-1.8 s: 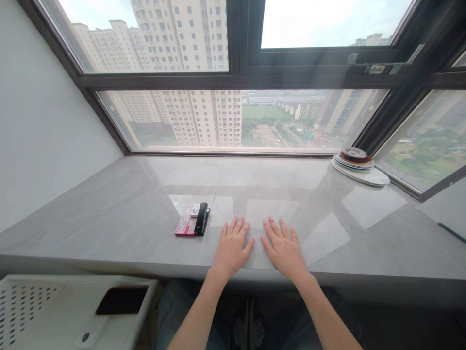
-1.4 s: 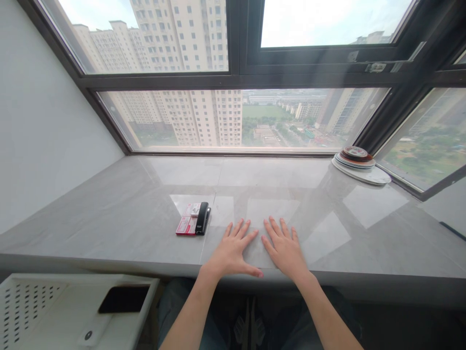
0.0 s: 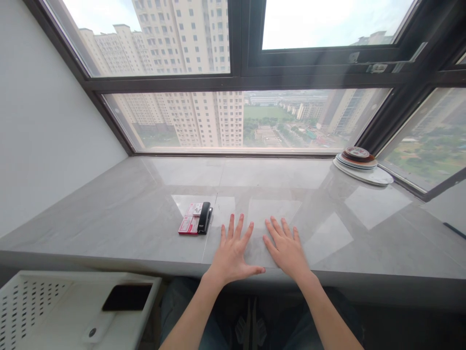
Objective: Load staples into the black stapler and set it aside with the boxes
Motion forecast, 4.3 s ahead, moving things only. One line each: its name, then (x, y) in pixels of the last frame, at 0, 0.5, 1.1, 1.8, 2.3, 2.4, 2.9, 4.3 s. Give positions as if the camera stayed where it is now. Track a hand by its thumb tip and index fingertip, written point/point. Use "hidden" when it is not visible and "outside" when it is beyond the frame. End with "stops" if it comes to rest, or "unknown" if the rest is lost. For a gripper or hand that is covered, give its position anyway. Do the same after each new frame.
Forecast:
black stapler: (205, 218) (205, 218) (221, 207) (261, 216) (270, 216) stops
red staple box: (194, 226) (194, 226) (194, 226) (194, 226) (194, 226) (198, 225) (259, 240) (265, 240)
left hand: (266, 274)/(255, 223) (264, 275)/(255, 228) (261, 264)/(258, 243) (258, 241)/(255, 220) (214, 230)/(206, 219) (212, 233)/(205, 222) (260, 246)/(262, 229) (257, 236)/(259, 231)
right hand: (267, 238)/(266, 221) (254, 231)/(256, 221) (226, 213)/(219, 200) (276, 204)/(270, 196) (313, 231)/(309, 223) (303, 239)/(299, 232) (267, 234)/(271, 245) (272, 244)/(270, 238)

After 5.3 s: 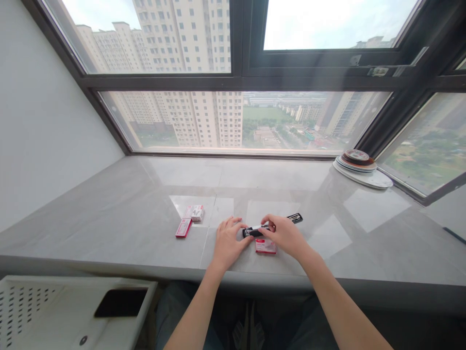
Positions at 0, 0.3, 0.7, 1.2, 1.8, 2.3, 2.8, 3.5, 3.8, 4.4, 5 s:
black stapler: (268, 227) (269, 227) (272, 227) (258, 227) (286, 227) (268, 233) stops
red staple box: (183, 227) (183, 227) (183, 227) (183, 227) (183, 227) (183, 227) (196, 233) (260, 240) (262, 243) stops
red staple box: (189, 212) (189, 212) (189, 212) (189, 212) (189, 212) (189, 212) (189, 212) (189, 212) (189, 212) (217, 240) (259, 239)
left hand: (251, 237)/(249, 229) (251, 237)/(249, 229) (250, 237)/(249, 228) (250, 237)/(250, 229) (249, 253)/(269, 241) (265, 257)/(263, 225) (200, 234)/(194, 223) (267, 262)/(266, 234) (215, 212)/(221, 204) (220, 248)/(219, 230) (266, 259)/(262, 226)
right hand: (261, 230)/(262, 228) (263, 228)/(264, 229) (282, 233)/(282, 238) (259, 230)/(264, 226) (287, 223)/(287, 226) (270, 231)/(268, 231) (275, 231)/(271, 234) (270, 236)/(267, 239) (271, 235)/(269, 236) (271, 235)/(269, 232) (276, 236)/(272, 233)

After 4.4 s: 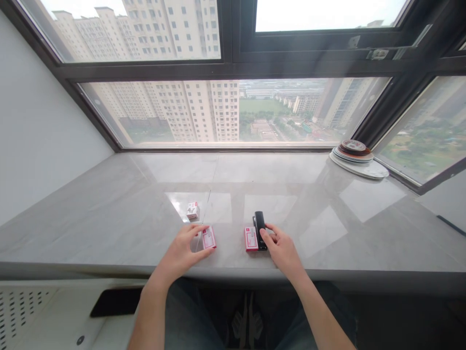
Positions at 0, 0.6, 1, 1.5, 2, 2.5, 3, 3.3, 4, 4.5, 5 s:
black stapler: (260, 230) (262, 230) (262, 233) (261, 230) (302, 218) (339, 215) stops
red staple box: (208, 238) (253, 235) (252, 237) (251, 237) (296, 224) (334, 222) (329, 222) stops
small white patterned box: (193, 211) (193, 211) (202, 210) (249, 218) (288, 207) (323, 205) (319, 207) stops
left hand: (212, 246)/(210, 227) (260, 256)/(255, 222) (203, 206)/(202, 205) (248, 216)/(250, 216) (289, 208)/(275, 199) (328, 207)/(314, 198) (246, 232)/(249, 220) (239, 238)/(241, 220) unknown
right hand: (264, 230)/(263, 227) (269, 232)/(265, 228) (256, 254)/(267, 225) (254, 253)/(255, 227) (298, 239)/(294, 227) (338, 235)/(332, 222) (272, 241)/(269, 220) (262, 236)/(262, 217) unknown

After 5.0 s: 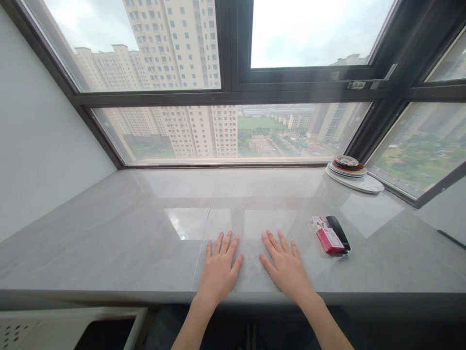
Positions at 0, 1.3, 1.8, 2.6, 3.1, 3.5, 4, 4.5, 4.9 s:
black stapler: (339, 233) (338, 232) (276, 236) (266, 241) (264, 241) (264, 242) (262, 242) (262, 243) (244, 242)
red staple box: hidden hidden hidden (228, 244) (228, 244) (228, 244) (228, 244) (246, 262) (244, 268)
red staple box: hidden hidden hidden (198, 230) (184, 247) stops
red staple box: (331, 239) (331, 239) (267, 240) (197, 225) (186, 241) (199, 223) stops
small white patterned box: (319, 224) (319, 224) (267, 225) (234, 223) stops

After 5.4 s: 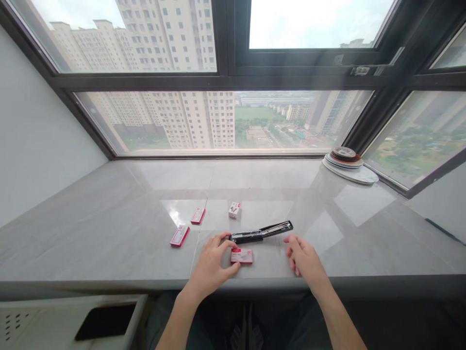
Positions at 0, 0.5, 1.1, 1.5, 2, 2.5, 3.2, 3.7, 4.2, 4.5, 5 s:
black stapler: (261, 233) (261, 233) (261, 233) (261, 233) (261, 233) (257, 232) (250, 229) (250, 229) (266, 233) (253, 230) (196, 229)
red staple box: (242, 256) (249, 252) (237, 253) (236, 254) (249, 253) (253, 252) (214, 243) (196, 233) hidden hidden hidden
red staple box: (198, 215) (198, 215) (198, 215) (198, 215) (198, 215) (198, 215) (198, 215) (197, 215) (224, 210) (227, 214) (211, 215)
small white patterned box: (234, 210) (234, 210) (234, 210) (234, 210) (234, 210) (234, 210) (234, 210) (234, 210) (235, 211) (236, 216) (187, 219)
left hand: (236, 261)/(240, 249) (237, 261)/(238, 250) (237, 260)/(238, 246) (234, 259)/(236, 250) (236, 249)/(237, 258) (244, 248)/(245, 243) (217, 244)/(214, 242) (201, 231)/(197, 216) (237, 221)/(235, 205) (238, 229)/(241, 216) (187, 230)/(195, 219)
right hand: (286, 237)/(282, 243) (261, 248)/(264, 255) (239, 235)/(238, 234) (240, 255)/(238, 259) (264, 252)/(266, 262) (271, 228)/(269, 221) (250, 231)/(251, 226) (251, 229)/(251, 225) (260, 226)/(265, 237) (252, 227)/(248, 226) (197, 228)/(196, 227)

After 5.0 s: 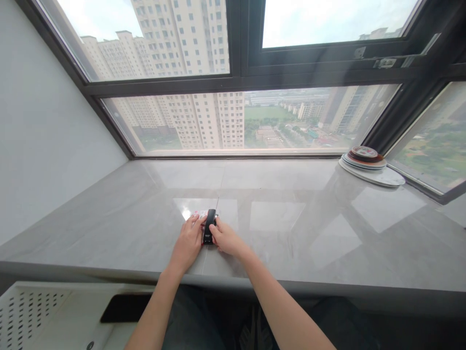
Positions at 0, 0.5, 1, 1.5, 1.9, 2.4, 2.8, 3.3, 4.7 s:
black stapler: (210, 227) (205, 223) (206, 224) (206, 224) (206, 224) (206, 224) (206, 224) (206, 224) (263, 215)
red staple box: (223, 214) (207, 215) (191, 215) stops
left hand: (201, 227)/(209, 217) (192, 225)/(198, 212) (256, 244)/(257, 227) (255, 245)/(256, 227) (256, 245)/(253, 227) (252, 236)/(242, 220) (248, 225)/(239, 212) (247, 244)/(240, 225) (255, 243)/(258, 227)
right hand: (210, 225)/(209, 225) (214, 220)/(214, 215) (285, 239)/(282, 227) (278, 246)/(277, 227) unknown

